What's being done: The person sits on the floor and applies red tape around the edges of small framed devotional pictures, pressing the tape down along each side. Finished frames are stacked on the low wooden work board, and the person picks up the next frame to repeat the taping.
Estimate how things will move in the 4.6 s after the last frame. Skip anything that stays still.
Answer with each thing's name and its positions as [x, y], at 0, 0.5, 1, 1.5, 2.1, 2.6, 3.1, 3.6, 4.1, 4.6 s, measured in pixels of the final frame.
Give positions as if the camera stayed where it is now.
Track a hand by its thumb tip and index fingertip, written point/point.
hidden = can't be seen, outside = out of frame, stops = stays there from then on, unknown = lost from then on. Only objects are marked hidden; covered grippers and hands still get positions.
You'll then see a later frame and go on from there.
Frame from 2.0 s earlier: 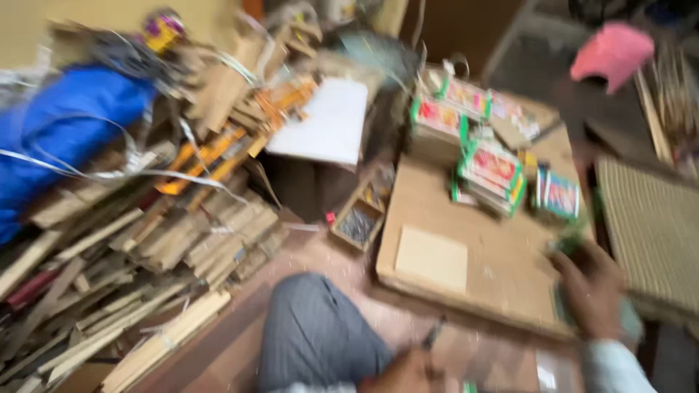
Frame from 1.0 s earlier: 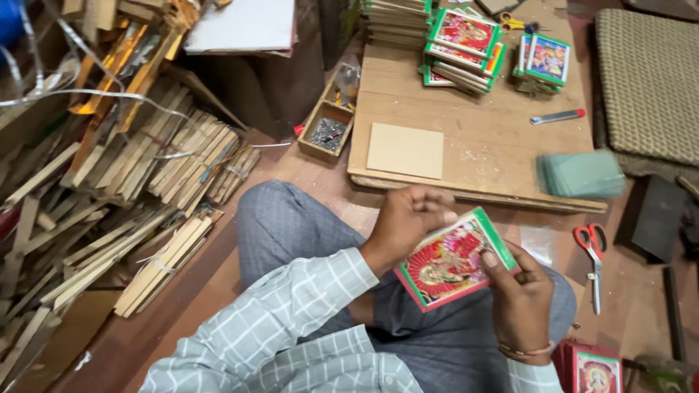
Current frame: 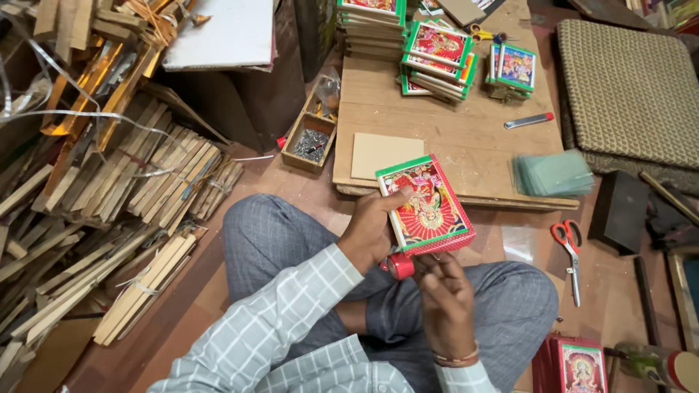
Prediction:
small framed devotional picture with red and green edges: [425, 205] [393, 170] [398, 180] [402, 187] [403, 198] [399, 181] [384, 149] [380, 128] [377, 126] [374, 126]
small roll of red tape: [401, 265] [383, 292] [420, 294] [406, 266] [422, 267] [452, 213] [430, 156] [430, 156] [424, 163] hidden
utility knife with red end cap: [386, 263] [391, 247] [388, 250] [383, 261] [393, 244] stops
left hand: [407, 189]/[418, 187] [377, 165]/[384, 155] [377, 171]/[389, 159] [392, 189]/[395, 171] [365, 200]/[357, 173] [369, 189]/[351, 159] [380, 148]/[374, 140] [377, 128]/[371, 125] [374, 126]/[366, 123] [373, 125]/[365, 121]
right hand: [431, 276]/[430, 248] [387, 288]/[402, 258] [439, 262]/[416, 253] [414, 233]/[414, 231] [428, 237]/[427, 239] [427, 203]/[436, 200] [415, 161]/[419, 142] [410, 154]/[426, 153] [408, 175]/[428, 155] [389, 122]/[390, 118]

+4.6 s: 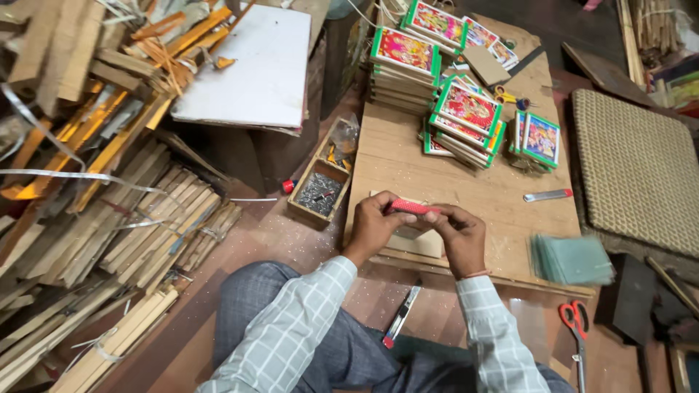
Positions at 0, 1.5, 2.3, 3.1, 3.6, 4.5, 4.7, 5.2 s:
utility knife with red end cap: [402, 314] [402, 314] [402, 314] [403, 304] [425, 301] [419, 259] [424, 255] [409, 258]
left hand: [413, 217]/[403, 209] [403, 202]/[403, 204] [399, 201]/[400, 203] stops
right hand: [431, 216]/[431, 209] [430, 214]/[430, 210] [418, 225]/[410, 215] [380, 304]/[415, 296] [410, 306]/[435, 285] [406, 274]/[425, 236] [410, 264]/[429, 226] [396, 273]/[415, 238]

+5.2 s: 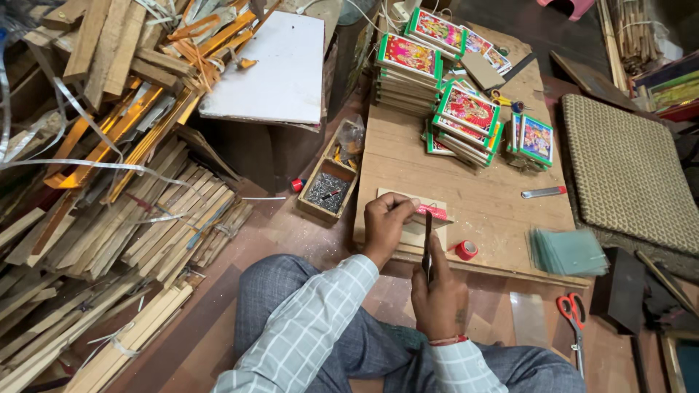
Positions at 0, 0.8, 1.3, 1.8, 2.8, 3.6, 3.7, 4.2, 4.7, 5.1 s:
small framed devotional picture with red and green edges: [426, 216] [426, 216] [426, 216] [434, 219] [425, 213] [431, 205] [430, 204] [432, 202] [436, 207] [438, 201]
utility knife with red end cap: [427, 253] [404, 316] [424, 313] stops
left hand: [416, 201]/[413, 208] [415, 201]/[413, 206] [419, 198]/[416, 205] [426, 213]/[433, 203] [423, 209]/[421, 202] [430, 201]/[440, 189] [430, 201]/[440, 190] [435, 199]/[445, 185] [435, 198]/[445, 182] [435, 200]/[433, 175]
right hand: [418, 267]/[435, 234] [428, 293]/[432, 293] [440, 219]/[444, 207] [439, 217]/[444, 209] [420, 231]/[434, 200] [429, 227]/[443, 192] [429, 227]/[443, 192] [438, 220]/[446, 189] [447, 224]/[455, 191] [450, 203]/[455, 186]

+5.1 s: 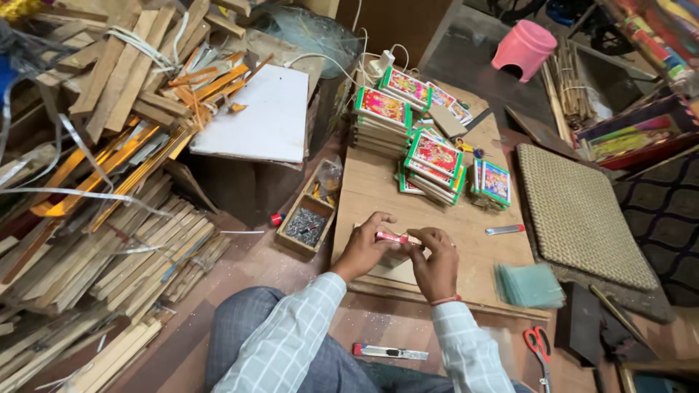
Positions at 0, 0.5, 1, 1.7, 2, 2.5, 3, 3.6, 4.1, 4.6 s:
small framed devotional picture with red and green edges: [398, 245] [392, 244] [397, 247] [393, 244] [400, 245] [393, 267] [382, 270] [390, 269] stops
small roll of red tape: [437, 285] [437, 285] [437, 285] [437, 285] [437, 285] [437, 285] [437, 285] [440, 286] [416, 317] [415, 315]
left hand: [395, 243]/[394, 220] [397, 241]/[392, 220] [395, 240]/[405, 228] [397, 241]/[390, 236] [394, 237]/[393, 232] [380, 257]/[375, 252] [369, 259]/[363, 244] [378, 288]/[386, 258] [417, 321]/[416, 298] [422, 333]/[424, 315]
right hand: [408, 246]/[412, 231] [406, 244]/[405, 235] [404, 242]/[407, 236] [404, 241]/[405, 233] [416, 246]/[419, 237] [422, 293]/[414, 285] [413, 302]/[408, 296] [449, 291]/[452, 284] [439, 326]/[426, 315] [447, 324]/[430, 318]

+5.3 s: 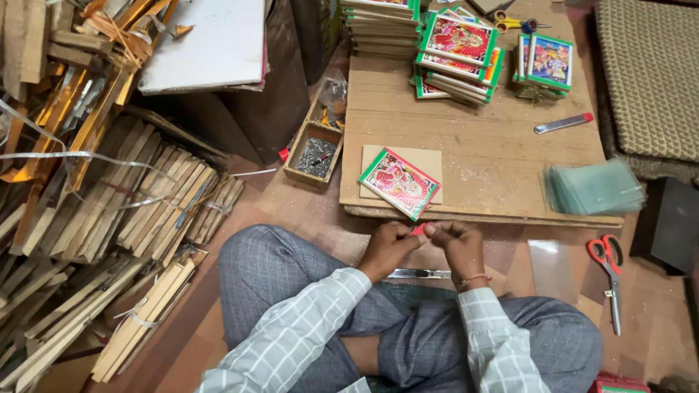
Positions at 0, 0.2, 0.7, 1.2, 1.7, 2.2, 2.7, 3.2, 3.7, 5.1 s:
small framed devotional picture with red and green edges: [400, 183] [400, 183] [400, 183] [400, 183] [400, 183] [402, 179] [428, 175] [418, 178] [432, 188] [422, 192]
small roll of red tape: [416, 231] [413, 226] [408, 225] [407, 223] [409, 222] [410, 226] [445, 205] [431, 173] [449, 193] [438, 206]
left hand: [420, 238]/[410, 246] [416, 228]/[405, 240] [414, 222]/[409, 220] [415, 219]/[414, 219] [414, 221]/[415, 218] [417, 226]/[417, 221] [409, 177]/[402, 146] [423, 177]/[417, 167] [422, 174]/[418, 173] [409, 187]/[415, 179]
right hand: [431, 227]/[430, 227] [428, 216]/[428, 216] [428, 208]/[428, 209] [427, 204]/[428, 208] [423, 203]/[434, 197] [420, 208]/[418, 207] [442, 188]/[443, 180] [427, 183]/[429, 176] [438, 201]/[436, 185] [449, 176]/[431, 181]

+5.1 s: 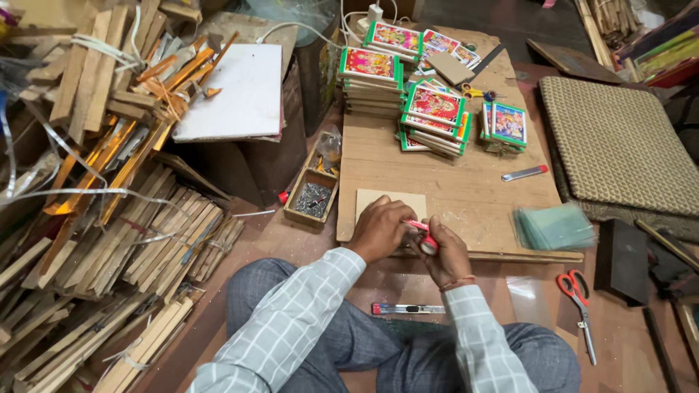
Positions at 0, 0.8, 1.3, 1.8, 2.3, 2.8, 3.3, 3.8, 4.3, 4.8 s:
small framed devotional picture with red and green edges: [414, 233] [419, 233] [401, 226] [398, 225] [406, 234] [409, 244] [404, 243] stops
small roll of red tape: [429, 245] [427, 237] [425, 237] [429, 252] [434, 268] [432, 286] [424, 296] [409, 286] [357, 260] [356, 255]
left hand: [406, 226]/[411, 220] [420, 231]/[419, 224] [399, 226]/[394, 217] [398, 224]/[390, 215] [431, 303]/[428, 272] [430, 300]/[427, 285] [421, 293]/[419, 295] [403, 298]/[398, 294] [370, 265]/[356, 261] [372, 259]/[356, 260]
right hand: [438, 218]/[423, 222] [439, 213]/[424, 215] [425, 218]/[430, 209] [413, 220]/[411, 214] [447, 238]/[442, 235] [438, 255]/[438, 256] [431, 261]/[429, 260] [428, 262]/[429, 262] [428, 258]/[426, 259] [424, 277]/[434, 261]

